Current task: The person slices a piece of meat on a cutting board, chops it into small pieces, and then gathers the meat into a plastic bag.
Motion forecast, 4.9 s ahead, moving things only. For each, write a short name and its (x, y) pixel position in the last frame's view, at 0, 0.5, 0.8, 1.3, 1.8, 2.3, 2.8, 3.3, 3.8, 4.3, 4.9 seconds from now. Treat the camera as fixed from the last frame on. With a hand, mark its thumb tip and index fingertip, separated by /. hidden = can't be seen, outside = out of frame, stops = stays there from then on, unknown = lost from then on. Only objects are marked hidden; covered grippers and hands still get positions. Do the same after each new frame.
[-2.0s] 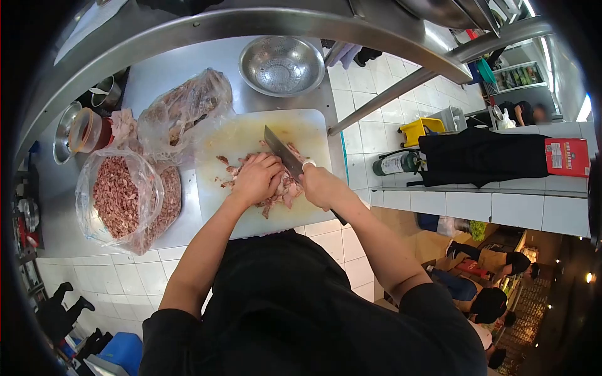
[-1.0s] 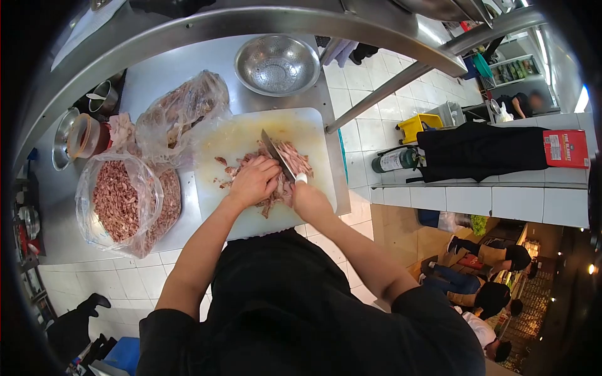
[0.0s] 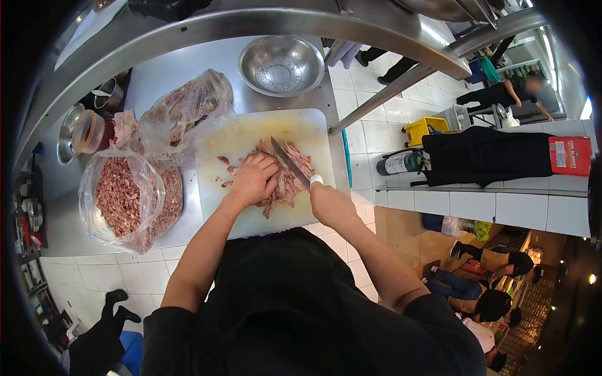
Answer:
large kitchen knife: (301, 175) (298, 170) (290, 162) (282, 160) (290, 167) (293, 170) (274, 153) (272, 149) (286, 166) (286, 174) (281, 164)
left hand: (275, 178)/(277, 172) (275, 178)/(278, 171) (273, 179)/(277, 173) (274, 179)/(276, 172) (270, 170)/(273, 163) (262, 158)/(267, 157) (260, 165)/(263, 159) (259, 163)/(262, 158) (266, 172)/(269, 164) (273, 187)/(277, 181) (273, 185)/(278, 178)
right hand: (317, 197)/(319, 194) (312, 186)/(314, 185) (305, 184)/(306, 180) (292, 183)/(297, 182) (298, 187)/(305, 191) (302, 189)/(309, 192) (286, 170)/(292, 171) (283, 161)/(291, 161) (294, 188)/(303, 179) (299, 201)/(305, 198) (291, 186)/(298, 189)

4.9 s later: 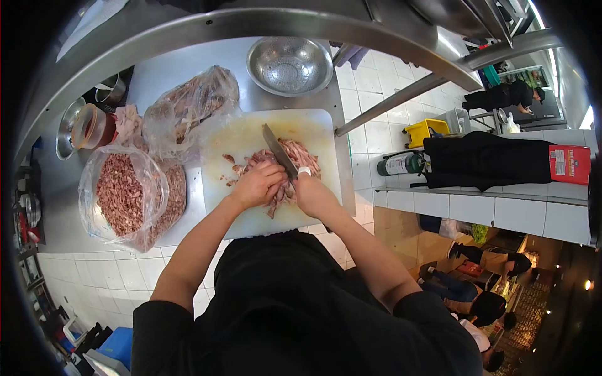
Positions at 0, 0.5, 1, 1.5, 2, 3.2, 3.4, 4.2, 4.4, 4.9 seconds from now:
large kitchen knife: (288, 164) (297, 165) (283, 166) (290, 162) (308, 165) (278, 172) (279, 166) (277, 167) (282, 173) (279, 175)
left hand: (280, 185)/(285, 179) (275, 179)/(279, 173) (275, 183)/(279, 175) (274, 177)/(277, 171) (266, 165)/(267, 161) (267, 174)/(268, 167) (267, 173)/(267, 167) (265, 171)/(265, 165) (250, 152)/(252, 147) (269, 195)/(269, 184)
right hand: (297, 187)/(304, 190) (304, 184)/(310, 185) (297, 188)/(299, 187) (299, 179)/(303, 179) (315, 183)/(322, 186) (293, 197)/(295, 195) (291, 183)/(298, 185) (283, 181)/(289, 180) (290, 190)/(297, 192) (290, 196)/(295, 195)

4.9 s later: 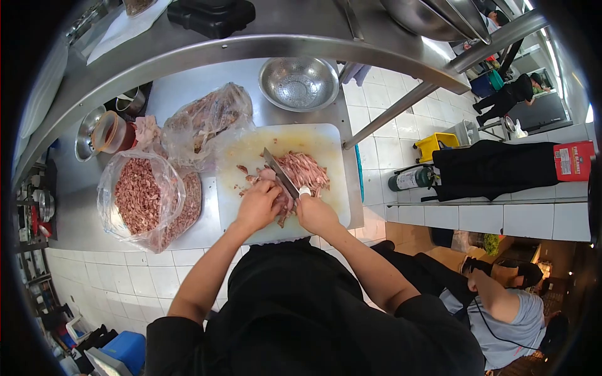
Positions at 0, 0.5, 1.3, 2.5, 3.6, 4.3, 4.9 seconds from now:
large kitchen knife: (289, 185) (288, 182) (282, 178) (280, 185) (272, 181) (270, 184) (278, 182)
left hand: (279, 202)/(279, 192) (269, 179)/(269, 174) (270, 186)/(273, 178) (269, 187)/(271, 181) (266, 191)/(267, 184) (263, 194)/(264, 186) (261, 191)/(262, 184)
right hand: (299, 204)/(304, 204) (304, 203)/(306, 202) (289, 198)/(297, 200) (290, 204)/(293, 203) (283, 202)/(289, 200) (284, 206)/(287, 203) (288, 196)/(296, 197)

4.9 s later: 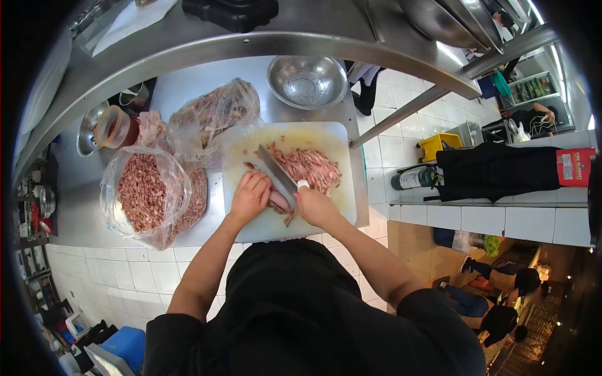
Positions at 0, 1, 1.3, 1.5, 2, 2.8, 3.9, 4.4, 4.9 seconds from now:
large kitchen knife: (286, 180) (276, 184) (274, 180) (275, 191) (270, 180) (269, 189) (265, 182) (275, 186) (274, 189)
left hand: (269, 188)/(270, 182) (268, 197)/(271, 188) (265, 195)/(268, 186) (264, 199)/(267, 191) (264, 199)/(268, 190) (252, 188)/(257, 181) (251, 190)/(254, 186) (239, 166)/(242, 158) (246, 185)/(253, 179)
right hand: (296, 194)/(303, 195) (287, 204)/(293, 204) (285, 198)/(290, 197) (286, 210)/(291, 207) (282, 201)/(284, 199) (283, 210)/(286, 204) (279, 198)/(284, 197) (282, 202)/(292, 203) (282, 204)/(291, 206)

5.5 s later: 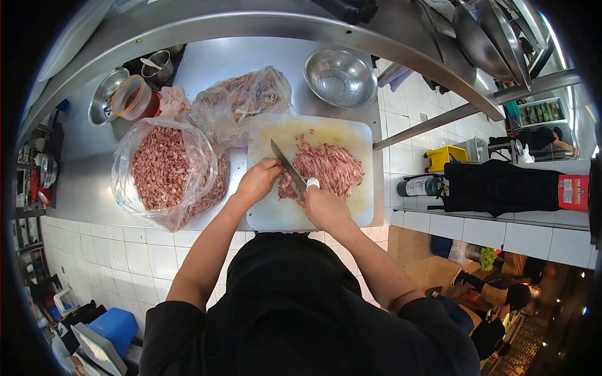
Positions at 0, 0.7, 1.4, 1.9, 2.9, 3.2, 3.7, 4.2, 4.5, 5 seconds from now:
large kitchen knife: (296, 177) (289, 167) (295, 178) (295, 172) (292, 177) (294, 178) (290, 173) (353, 154) (361, 156) (319, 200)
pile of pink meat slices: (319, 170) (321, 171) (321, 171) (319, 170) (323, 170) (323, 172) (321, 171) (319, 174) (327, 174) (334, 175)
left hand: (276, 177)/(281, 173) (276, 179)/(284, 173) (287, 196)/(292, 191) (288, 196)/(293, 192) (287, 197)/(293, 194) (279, 195)/(284, 191) (280, 194)/(286, 191) (305, 221)/(307, 206) (312, 211)/(314, 202) (305, 218)/(309, 208)
right hand: (313, 200)/(315, 198) (297, 185)/(305, 189) (312, 199)/(316, 197) (310, 192)/(313, 191) (301, 196)/(307, 195) (302, 194)/(311, 194) (294, 191)/(303, 193) (365, 172)/(369, 172) (373, 169)/(378, 170) (339, 213)/(338, 210)

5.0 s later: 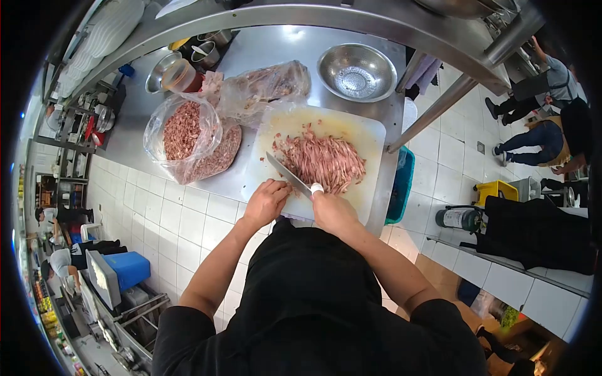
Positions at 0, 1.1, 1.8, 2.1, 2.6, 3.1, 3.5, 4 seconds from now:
large kitchen knife: (300, 184) (332, 150) (314, 147) (303, 153) (352, 210) (326, 184) (319, 186) (378, 163)
pile of pink meat slices: (319, 162) (310, 163) (309, 171) (310, 177) (318, 171) (317, 168) (311, 168) (310, 169)
left hand: (285, 199)/(291, 191) (288, 195)/(292, 188) (296, 186)/(298, 179) (294, 186)/(296, 177) (321, 145)/(328, 136) (322, 173)/(340, 159) (318, 178)/(338, 163) (291, 148)/(294, 146)
right hand: (317, 202)/(320, 201) (342, 170)/(350, 173) (333, 157)/(336, 157) (323, 160)/(328, 160) (360, 214)/(380, 216) (335, 191)/(349, 195) (328, 193)/(341, 195) (383, 174)/(393, 182)

